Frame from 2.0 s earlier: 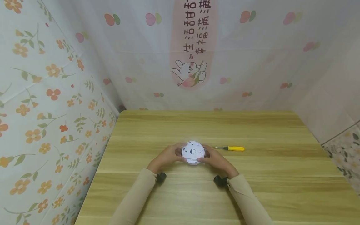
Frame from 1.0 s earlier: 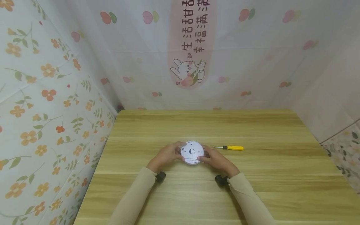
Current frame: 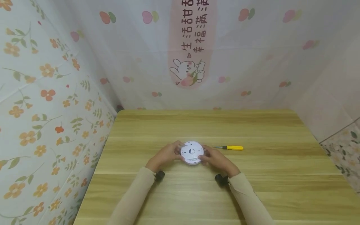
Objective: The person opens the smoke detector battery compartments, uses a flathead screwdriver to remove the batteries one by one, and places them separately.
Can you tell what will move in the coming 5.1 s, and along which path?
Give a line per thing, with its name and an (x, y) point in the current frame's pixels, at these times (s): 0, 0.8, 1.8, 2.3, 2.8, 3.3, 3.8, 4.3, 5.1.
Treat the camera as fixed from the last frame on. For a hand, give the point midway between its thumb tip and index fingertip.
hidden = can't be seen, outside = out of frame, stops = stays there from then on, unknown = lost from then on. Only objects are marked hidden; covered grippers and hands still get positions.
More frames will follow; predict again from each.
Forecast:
white mounting plate cover: (192, 151) (192, 151) (191, 151) (192, 151) (192, 151) (193, 150) (199, 148) (216, 150) (233, 157)
right hand: (201, 152) (199, 150) (194, 151) (193, 152) (193, 153) (193, 152) (201, 150) (218, 151) (236, 158)

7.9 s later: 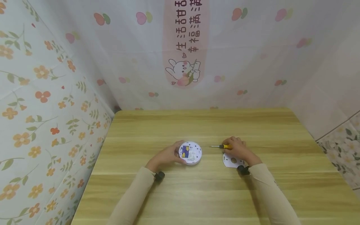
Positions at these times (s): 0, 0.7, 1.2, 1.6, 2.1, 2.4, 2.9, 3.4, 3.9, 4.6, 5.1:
yellow-handled screwdriver: (224, 147) (220, 144) (210, 146) (201, 153) (196, 160) (193, 160) (190, 160) (187, 158) (187, 163) (188, 170) (190, 170)
right hand: (225, 148) (224, 145) (215, 147) (207, 153) (202, 158) (200, 158) (198, 158) (200, 158) (201, 159) (200, 163) (200, 166)

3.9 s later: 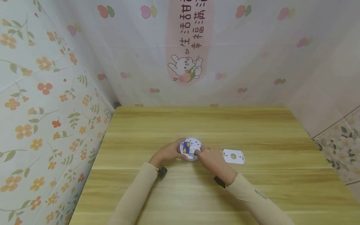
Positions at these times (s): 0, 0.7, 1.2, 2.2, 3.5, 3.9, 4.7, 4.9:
yellow-handled screwdriver: (196, 154) (197, 158) (198, 159) (202, 159) (204, 151) (203, 146) (200, 140) (198, 140)
right hand: (202, 155) (201, 158) (201, 162) (203, 162) (206, 153) (205, 148) (204, 141) (203, 140)

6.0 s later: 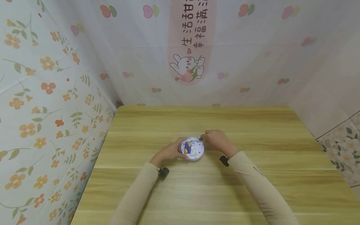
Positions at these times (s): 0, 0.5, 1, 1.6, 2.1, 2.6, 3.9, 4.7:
yellow-handled screwdriver: (201, 139) (201, 139) (200, 139) (196, 140) (197, 139) (200, 138) (201, 138) (209, 135)
right hand: (204, 142) (205, 139) (204, 139) (201, 138) (202, 140) (203, 140) (203, 138) (211, 137)

